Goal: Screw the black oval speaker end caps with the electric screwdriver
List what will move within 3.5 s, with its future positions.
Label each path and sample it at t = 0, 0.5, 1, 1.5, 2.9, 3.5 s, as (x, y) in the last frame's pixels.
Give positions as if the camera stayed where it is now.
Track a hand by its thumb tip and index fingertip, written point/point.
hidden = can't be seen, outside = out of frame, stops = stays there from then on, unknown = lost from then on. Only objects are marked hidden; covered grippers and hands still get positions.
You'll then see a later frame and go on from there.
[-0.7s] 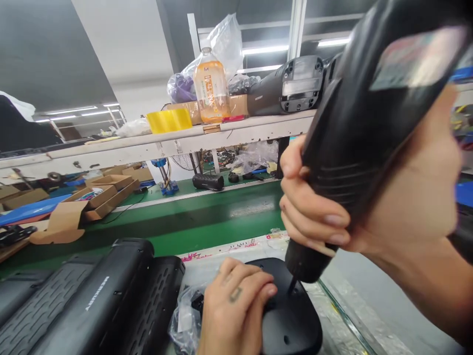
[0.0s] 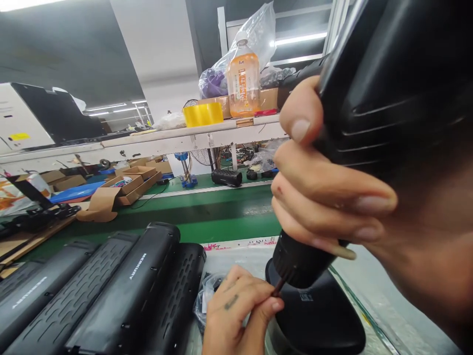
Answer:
black electric screwdriver: hidden hidden (336, 141) hidden hidden (403, 147)
left hand: (281, 299)/(284, 307) (220, 298)/(226, 296) (220, 285)/(224, 297) (279, 296)/(295, 301) outside/(298, 290) (314, 343)/(310, 315)

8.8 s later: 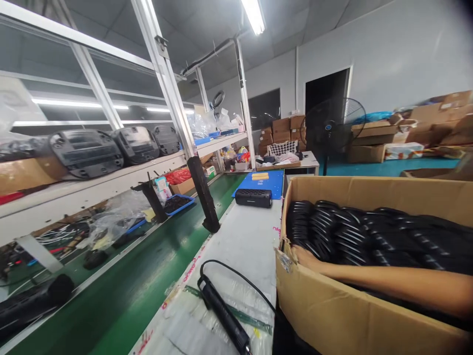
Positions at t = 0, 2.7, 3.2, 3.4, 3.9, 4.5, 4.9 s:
black electric screwdriver: (224, 316) hidden hidden hidden (123, 185) stops

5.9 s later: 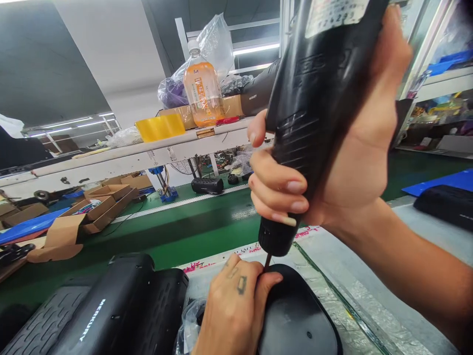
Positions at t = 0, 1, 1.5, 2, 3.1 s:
black electric screwdriver: (314, 108) (304, 125) (326, 114) (316, 127) (273, 150)
left hand: (272, 272)/(265, 281) (256, 277)/(267, 265) (254, 281)/(262, 287) (255, 276)/(263, 281) (242, 276)/(246, 291)
right hand: (376, 41)/(266, 145) (347, 58)/(241, 157) (387, 16)/(252, 149) (344, 37)/(255, 153) (277, 131)/(251, 208)

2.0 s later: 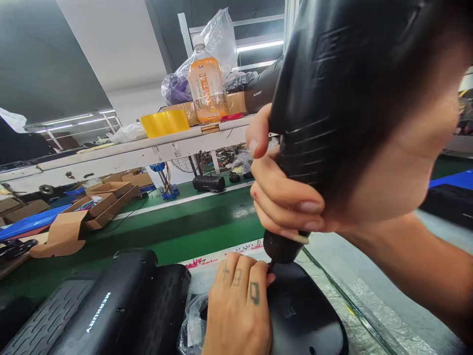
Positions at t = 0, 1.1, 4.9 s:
black electric screwdriver: (329, 118) (283, 142) (252, 161)
left hand: (260, 271)/(268, 276) (247, 270)/(251, 285) (215, 312)/(223, 315)
right hand: (358, 27)/(270, 142) (285, 125)/(262, 199) (248, 104)/(216, 267)

